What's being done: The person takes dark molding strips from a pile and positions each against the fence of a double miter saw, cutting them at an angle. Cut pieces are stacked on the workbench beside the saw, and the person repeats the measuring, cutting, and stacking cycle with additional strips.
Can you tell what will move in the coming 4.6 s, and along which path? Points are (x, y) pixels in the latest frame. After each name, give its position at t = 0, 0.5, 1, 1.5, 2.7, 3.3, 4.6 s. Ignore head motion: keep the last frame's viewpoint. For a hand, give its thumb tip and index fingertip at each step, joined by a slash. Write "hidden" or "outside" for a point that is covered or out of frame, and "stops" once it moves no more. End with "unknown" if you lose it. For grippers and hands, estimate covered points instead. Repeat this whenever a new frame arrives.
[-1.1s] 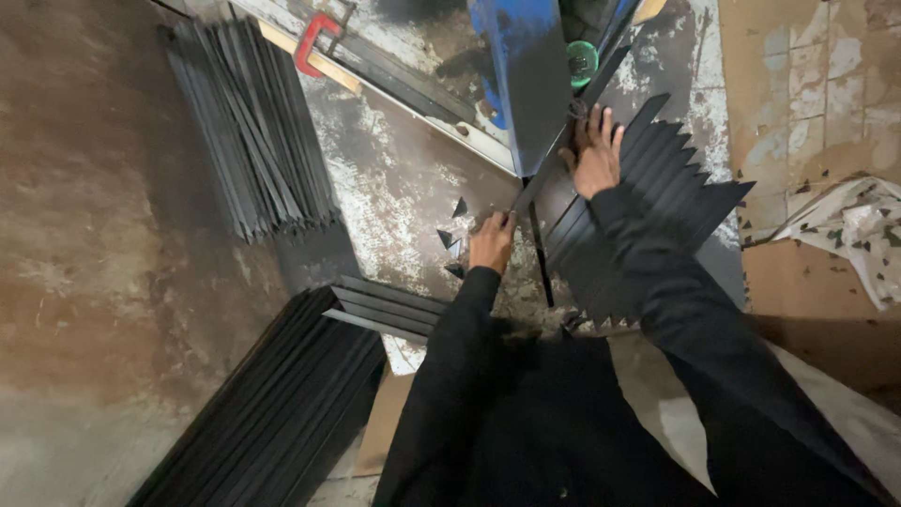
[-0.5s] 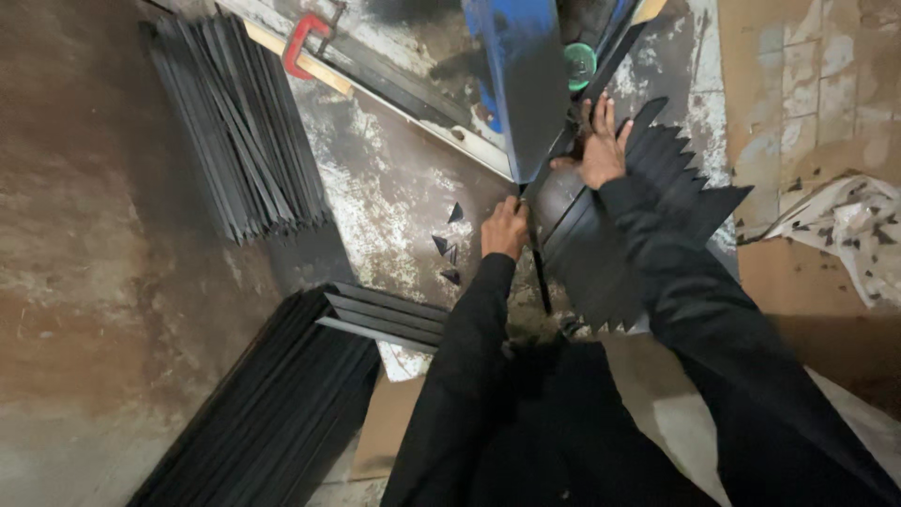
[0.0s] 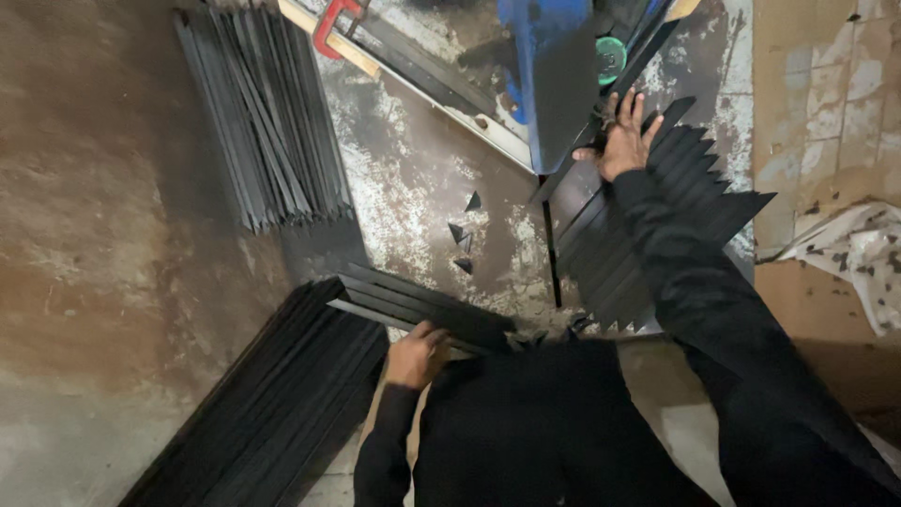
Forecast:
dark molding strip: (605, 111) (606, 101) (606, 114) (613, 157) (617, 164) stops
dark molding strip: (429, 296) (429, 296) (429, 296) (433, 291) (580, 140) (594, 128) (604, 103)
left hand: (451, 338)/(449, 328) (423, 360)/(422, 351) (363, 300)/(361, 250) (378, 261)/(376, 243) (521, 209)/(513, 200) (535, 186)/(531, 187) (395, 362)/(389, 353)
right hand: (562, 156)/(614, 80) (563, 149)/(615, 73) (561, 161)/(594, 99) (576, 197)/(588, 149) (565, 138)/(591, 97) (580, 126)/(615, 66) (557, 147)/(602, 91)

